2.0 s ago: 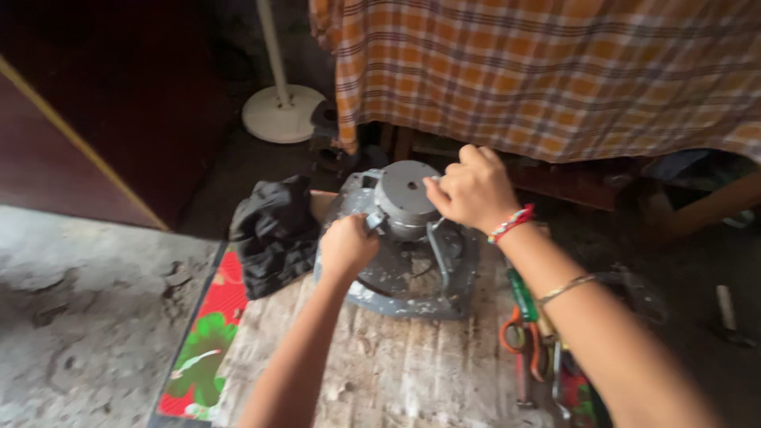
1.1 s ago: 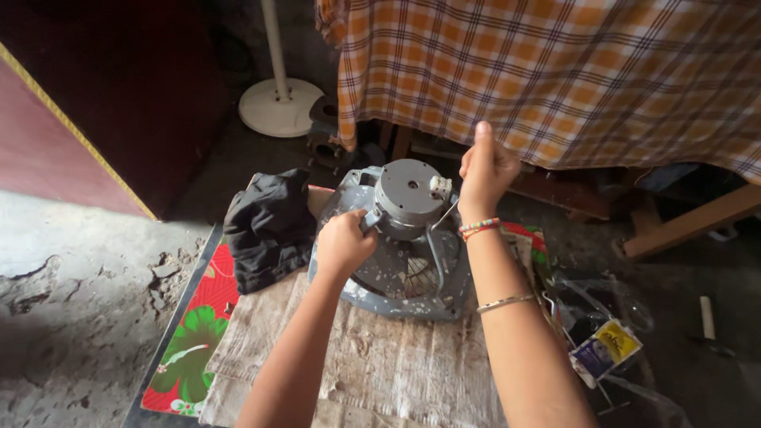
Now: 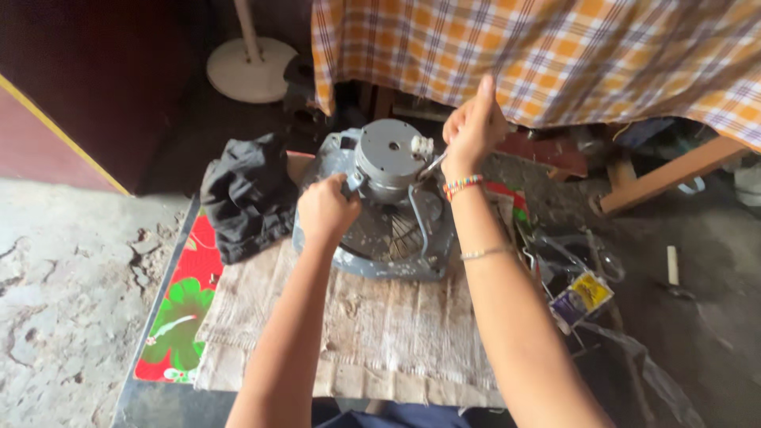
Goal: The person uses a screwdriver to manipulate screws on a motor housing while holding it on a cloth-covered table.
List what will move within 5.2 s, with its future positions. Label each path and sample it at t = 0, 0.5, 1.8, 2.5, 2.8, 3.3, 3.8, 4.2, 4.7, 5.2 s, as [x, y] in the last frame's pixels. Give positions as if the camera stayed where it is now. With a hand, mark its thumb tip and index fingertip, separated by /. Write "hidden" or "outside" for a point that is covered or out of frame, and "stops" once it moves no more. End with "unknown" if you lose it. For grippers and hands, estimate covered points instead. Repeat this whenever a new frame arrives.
screwdriver with long metal shaft: [436, 162] [432, 167] [432, 169] [427, 170] [426, 168] [427, 172] [422, 176] [423, 176] [432, 170] [427, 170]
right hand: [492, 76]/[472, 118] [487, 91]/[471, 134] [504, 92]/[477, 134] [473, 86]/[458, 130] [470, 81]/[457, 125] [478, 94]/[451, 137] [463, 92]/[456, 133] [463, 95]/[456, 134] [480, 96]/[468, 131] [451, 97]/[450, 122]

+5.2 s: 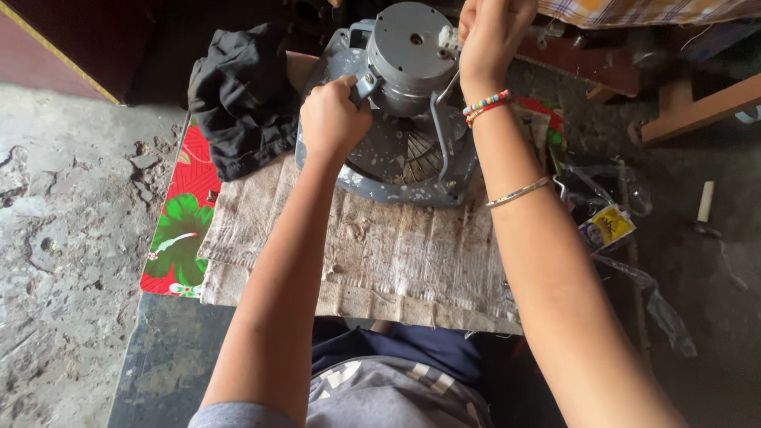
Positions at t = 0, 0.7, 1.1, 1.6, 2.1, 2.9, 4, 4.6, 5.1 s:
screwdriver with long metal shaft: [454, 82] [456, 82] [454, 86] [451, 90] [467, 102] [457, 87] [465, 87] [449, 92] [450, 89]
left hand: [361, 101]/[357, 90] [359, 104]/[358, 95] [362, 103]/[359, 83] [357, 104]/[358, 86] [350, 105]/[354, 96] [353, 107]/[356, 87] [352, 106]/[344, 105] stops
right hand: outside/[490, 17] outside/[501, 15] outside/[502, 4] outside/[488, 32] [577, 22]/[532, 48] outside/[516, 24] outside/[528, 30] outside/[478, 15] outside/[485, 24]

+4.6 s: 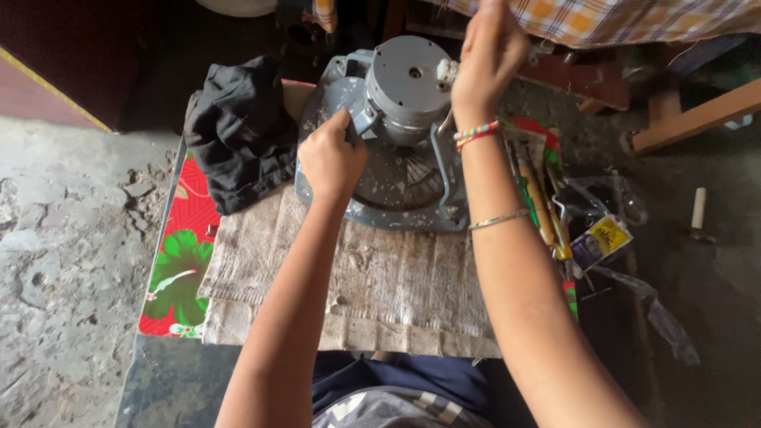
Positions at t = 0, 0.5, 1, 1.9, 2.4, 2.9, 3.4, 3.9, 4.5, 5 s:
right hand: [493, 4]/[474, 46] [511, 8]/[482, 54] [541, 35]/[511, 76] [529, 13]/[486, 56] [527, 7]/[488, 56] [524, 14]/[488, 54] [503, 20]/[476, 61] [527, 12]/[490, 56] [482, 12]/[469, 60] [528, 16]/[495, 53]

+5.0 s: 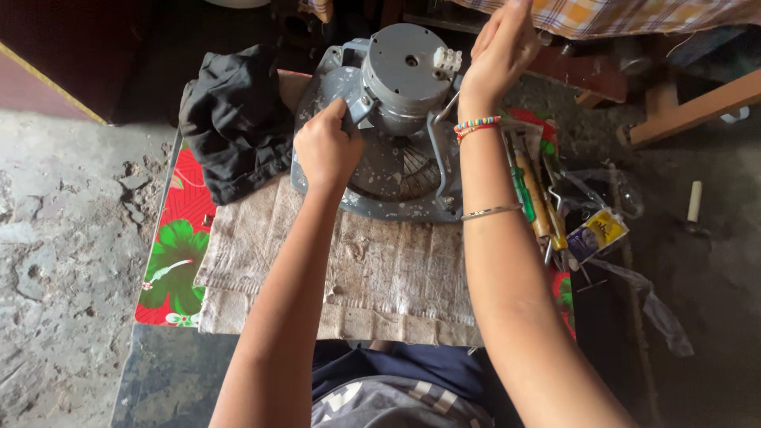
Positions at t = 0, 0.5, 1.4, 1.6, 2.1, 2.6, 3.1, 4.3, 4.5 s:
right hand: [530, 3]/[496, 41] [493, 9]/[482, 50] outside/[447, 44] outside/[488, 47] [561, 27]/[514, 79] [542, 3]/[490, 60] [544, 4]/[495, 57] outside/[477, 51] [517, 4]/[486, 45]

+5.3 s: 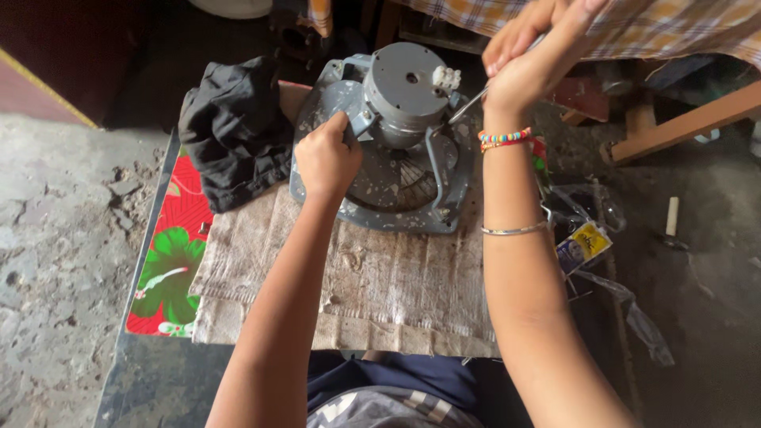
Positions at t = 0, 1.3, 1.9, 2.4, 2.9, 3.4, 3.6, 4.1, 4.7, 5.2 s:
screwdriver with long metal shaft: [474, 100] [449, 116] [454, 117] [446, 118] [440, 122] [447, 112] [439, 124] [452, 112] stops
right hand: [597, 10]/[532, 49] [537, 21]/[503, 73] [557, 34]/[514, 81] [543, 25]/[503, 71] [531, 24]/[492, 72] [539, 17]/[499, 62] [521, 16]/[489, 59] [543, 14]/[502, 61] [545, 14]/[502, 61] [537, 15]/[500, 58]

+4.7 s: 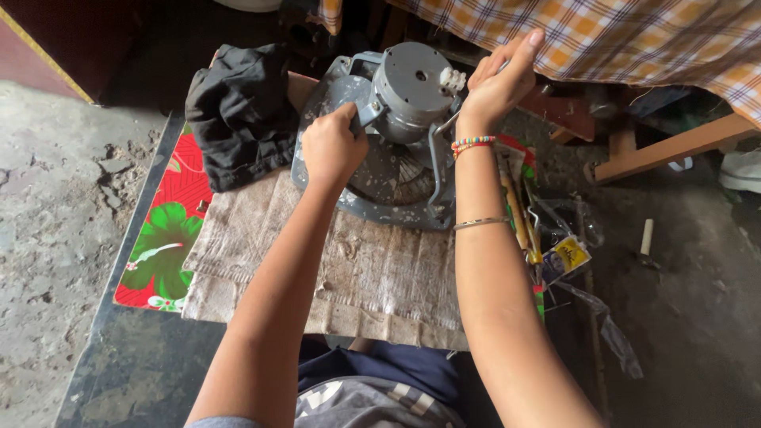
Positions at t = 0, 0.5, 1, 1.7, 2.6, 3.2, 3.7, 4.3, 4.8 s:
right hand: [544, 37]/[503, 76] [537, 37]/[501, 73] [531, 34]/[496, 66] [531, 43]/[490, 77] [543, 63]/[501, 96] [548, 48]/[505, 83] [521, 35]/[486, 73] [526, 43]/[485, 81] [531, 46]/[493, 82]

